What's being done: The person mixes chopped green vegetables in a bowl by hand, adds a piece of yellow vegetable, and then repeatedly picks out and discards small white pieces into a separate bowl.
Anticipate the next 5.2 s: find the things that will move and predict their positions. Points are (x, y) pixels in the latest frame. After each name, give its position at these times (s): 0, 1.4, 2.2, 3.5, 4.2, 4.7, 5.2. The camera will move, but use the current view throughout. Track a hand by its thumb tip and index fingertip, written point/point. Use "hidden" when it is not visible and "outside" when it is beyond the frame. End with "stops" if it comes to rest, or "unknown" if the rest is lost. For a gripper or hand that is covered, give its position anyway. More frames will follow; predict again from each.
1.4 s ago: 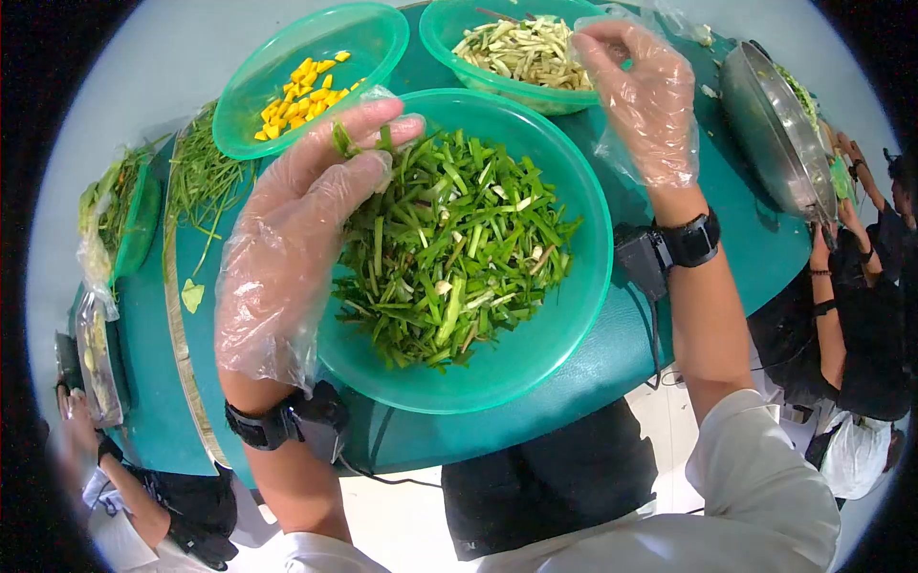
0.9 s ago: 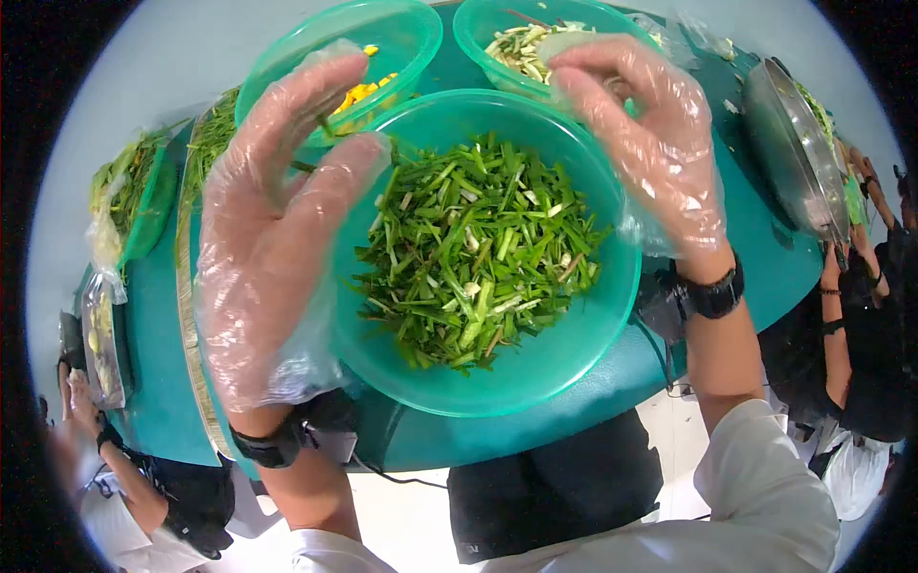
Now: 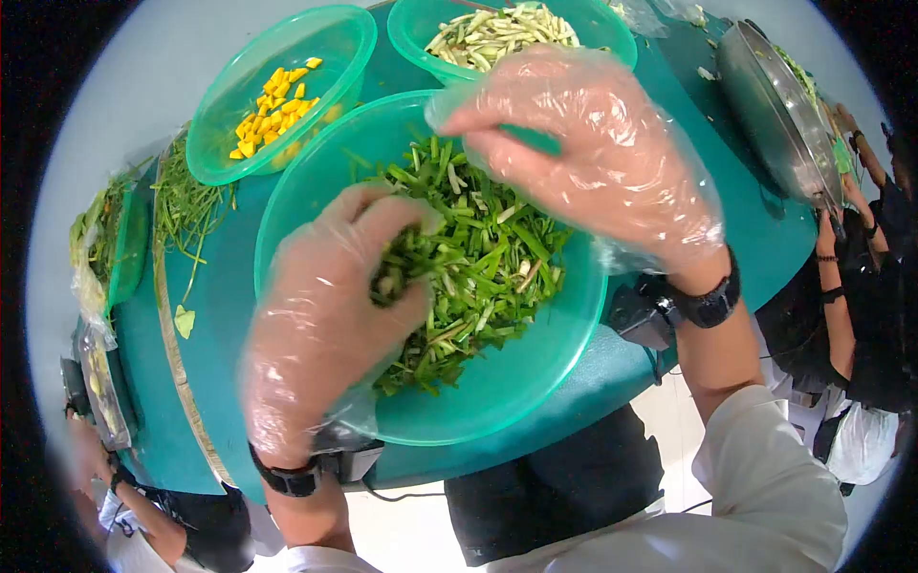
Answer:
chopped green vegetables: (456, 261) (429, 283) (430, 292) stops
small white vegetable piece: hidden (446, 270) (423, 190) (420, 203) (424, 200) hidden hidden
left hand: (414, 293)/(420, 217) (429, 292)/(425, 223) (410, 263)/(382, 174) (419, 243)/(406, 212) (410, 233)/(404, 218) (414, 228)/(408, 230) (440, 304)/(424, 260)
right hand: (484, 138)/(468, 122) (479, 263)/(452, 232) (446, 189)/(445, 193) (442, 206)/(437, 172) (448, 203)/(438, 175) (448, 216)/(433, 186) (549, 50)/(553, 34)

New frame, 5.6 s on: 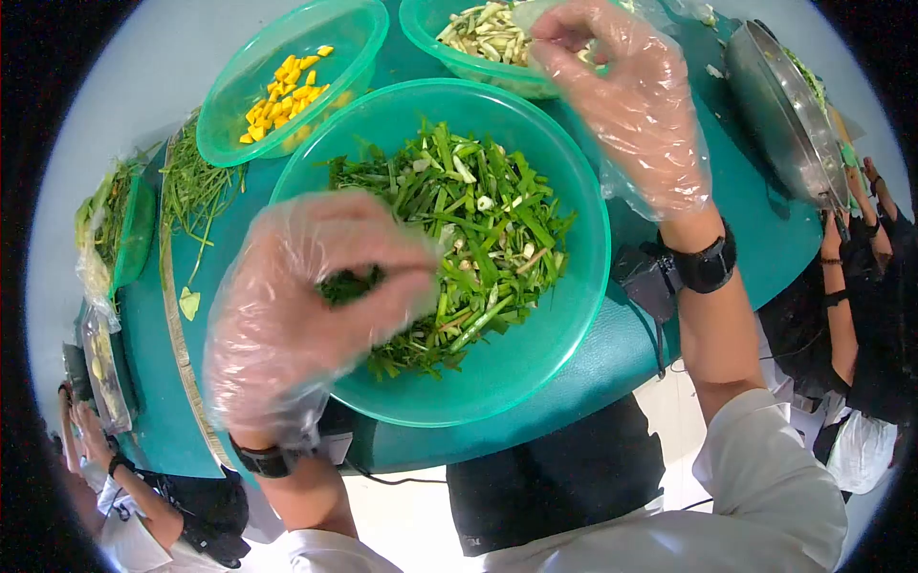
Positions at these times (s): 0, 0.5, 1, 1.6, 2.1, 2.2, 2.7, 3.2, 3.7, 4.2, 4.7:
chopped green vegetables: (452, 246) (454, 249) (434, 265) stops
thin white vegetable sliver: hidden hidden (394, 193) (433, 239) (424, 248) (424, 248) (433, 240) (385, 187) (344, 171) (370, 168) (361, 163)
left hand: (427, 294)/(423, 258) (397, 263)/(399, 231) (384, 222)/(383, 191) (418, 268)/(405, 239) (399, 267)/(396, 243) (397, 265)/(395, 243) (412, 252)/(401, 235) (386, 215)/(377, 198) (350, 202)/(348, 184) (378, 197)/(398, 165) (383, 193)/(390, 168)
right hand: (549, 41)/(549, 32) (477, 115)/(474, 85) (479, 224)/(445, 210) (502, 175)/(478, 168) (513, 231)/(511, 221) (506, 262)/(501, 250) (496, 253)/(487, 241) (506, 166)/(491, 144) (490, 150)/(476, 129) (424, 174)/(413, 157) (431, 159)/(435, 152)

